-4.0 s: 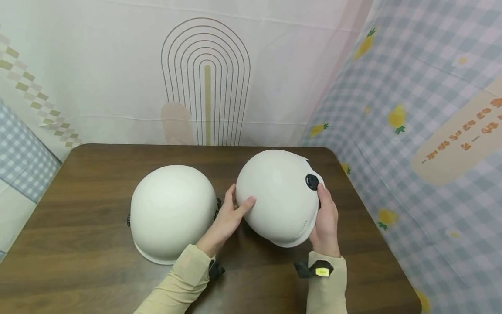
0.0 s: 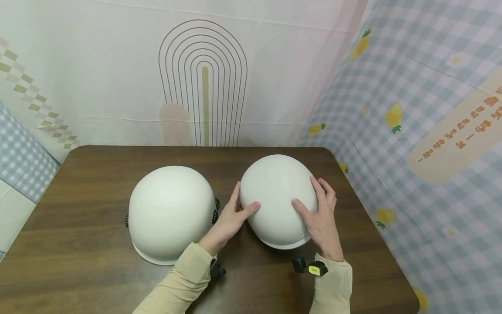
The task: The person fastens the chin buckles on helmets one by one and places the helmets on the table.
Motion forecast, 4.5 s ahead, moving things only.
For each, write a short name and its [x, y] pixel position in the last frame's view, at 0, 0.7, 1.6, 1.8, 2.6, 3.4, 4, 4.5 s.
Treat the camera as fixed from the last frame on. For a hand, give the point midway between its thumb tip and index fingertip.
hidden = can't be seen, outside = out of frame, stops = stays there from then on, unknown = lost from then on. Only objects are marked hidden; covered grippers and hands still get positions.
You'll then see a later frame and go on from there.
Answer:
left hand: [249, 191] [251, 192] [253, 192] [255, 192] [257, 192] [258, 192] [259, 194] [260, 196]

